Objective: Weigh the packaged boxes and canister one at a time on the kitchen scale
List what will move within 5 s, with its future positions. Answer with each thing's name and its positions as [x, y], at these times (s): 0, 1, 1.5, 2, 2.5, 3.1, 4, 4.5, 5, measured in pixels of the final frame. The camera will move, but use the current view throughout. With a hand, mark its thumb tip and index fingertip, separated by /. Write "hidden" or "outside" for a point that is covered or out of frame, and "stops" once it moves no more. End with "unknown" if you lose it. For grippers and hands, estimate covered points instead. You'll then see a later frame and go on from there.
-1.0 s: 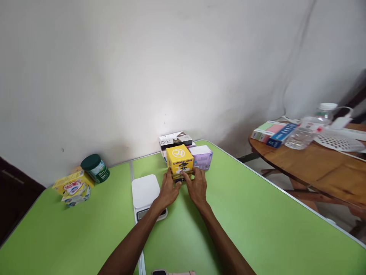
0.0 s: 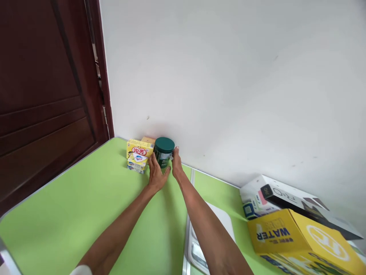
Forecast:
green canister: [164, 152] [186, 182] [237, 217] [223, 211] [223, 211] [213, 200] outside outside outside
left hand: [169, 167]/[154, 152] [189, 198]/[171, 174] [236, 237]/[218, 204] [190, 201]/[183, 189] [186, 199]/[182, 194] [244, 238]/[219, 188] outside outside [142, 171]/[123, 158]
right hand: [178, 145]/[166, 146] [213, 197]/[195, 183] [294, 256]/[251, 221] [283, 267]/[250, 239] [279, 265]/[250, 240] [213, 222]/[248, 208] outside unknown

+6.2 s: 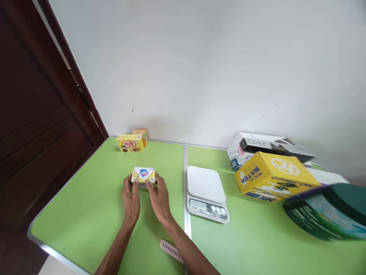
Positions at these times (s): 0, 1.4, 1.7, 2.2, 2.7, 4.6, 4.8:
white and yellow soap box: [144, 176] [205, 177] [205, 177] [203, 175] [216, 185] [275, 207] [275, 207]
left hand: [136, 178]/[135, 175] [178, 174]/[173, 171] [181, 176]/[174, 170] [198, 187]/[195, 166] [211, 193]/[210, 176] [119, 145]/[114, 144] [122, 145]/[121, 143]
right hand: [148, 180]/[152, 169] [246, 198]/[239, 195] [243, 199]/[238, 195] [208, 188]/[213, 162] [230, 203]/[231, 180] [142, 162]/[148, 152] [137, 158]/[145, 146]

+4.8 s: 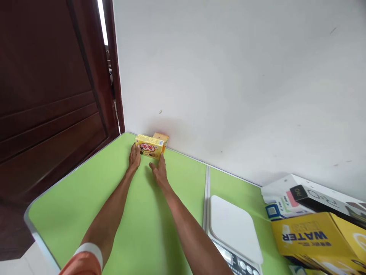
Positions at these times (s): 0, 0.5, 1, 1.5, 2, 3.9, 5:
long yellow snack box: [149, 147] [153, 176] [231, 217] outside stops
orange tissue pack: [161, 140] [161, 140] [161, 140] [161, 140] [161, 140] [161, 140] [157, 161]
left hand: [138, 145]/[137, 142] [137, 179]/[139, 170] [231, 253]/[218, 210] [195, 211]/[186, 189] [191, 206]/[180, 184] [195, 214]/[181, 188] [159, 169]/[151, 159]
right hand: [150, 163]/[161, 152] [157, 202]/[172, 181] outside/[280, 251] outside/[281, 259] outside/[280, 259] unknown

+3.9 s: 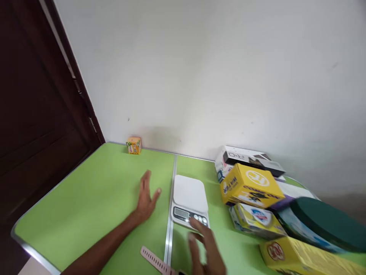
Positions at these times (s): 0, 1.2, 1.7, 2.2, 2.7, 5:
orange tissue pack: [134, 145] [131, 159] [165, 180] [195, 184] [192, 186] [274, 268]
left hand: [158, 189]/[149, 174] [134, 165]/[128, 159] [167, 196]/[153, 173] [197, 200]/[184, 179] [187, 196]/[177, 178] outside/[240, 234]

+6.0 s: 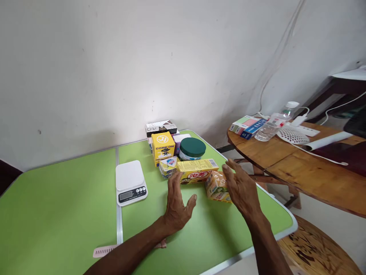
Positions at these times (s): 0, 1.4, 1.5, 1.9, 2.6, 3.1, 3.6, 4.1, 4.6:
long yellow snack box: [197, 171] [128, 168] [129, 168] [129, 168] [125, 168] [75, 164] [67, 161] stops
left hand: [193, 195]/[183, 172] [112, 171]/[108, 161] [98, 173]/[105, 168] [99, 181]/[107, 180] [113, 183]/[108, 171] [82, 172]/[68, 167] [73, 167]/[60, 165] [72, 170]/[54, 170] [107, 183]/[97, 171]
right hand: [224, 165]/[222, 161] [139, 161]/[143, 156] [149, 167]/[149, 163] [152, 173]/[150, 170] [140, 169]/[143, 160] [86, 166]/[93, 154] unknown

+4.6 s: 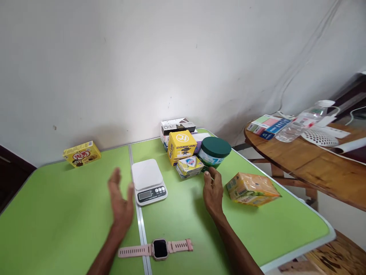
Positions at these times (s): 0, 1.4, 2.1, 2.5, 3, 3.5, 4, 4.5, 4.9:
white and yellow soap box: [190, 167] [175, 168] [146, 172] [146, 172] [146, 172] [141, 167] [113, 157] [108, 150] [103, 152]
left hand: [130, 183]/[117, 171] [177, 186]/[159, 168] [131, 184]/[120, 175] [115, 187]/[109, 181] [140, 187]/[130, 166] [138, 182]/[132, 169] [114, 164]/[110, 156] [115, 165]/[106, 155] [113, 164]/[101, 155]
right hand: [207, 172]/[208, 166] [185, 172]/[182, 169] [164, 172]/[163, 171] [171, 178]/[170, 175] [154, 180]/[157, 160] [145, 174]/[145, 164] [118, 163]/[118, 155] [113, 156]/[113, 148] [108, 158]/[108, 149]

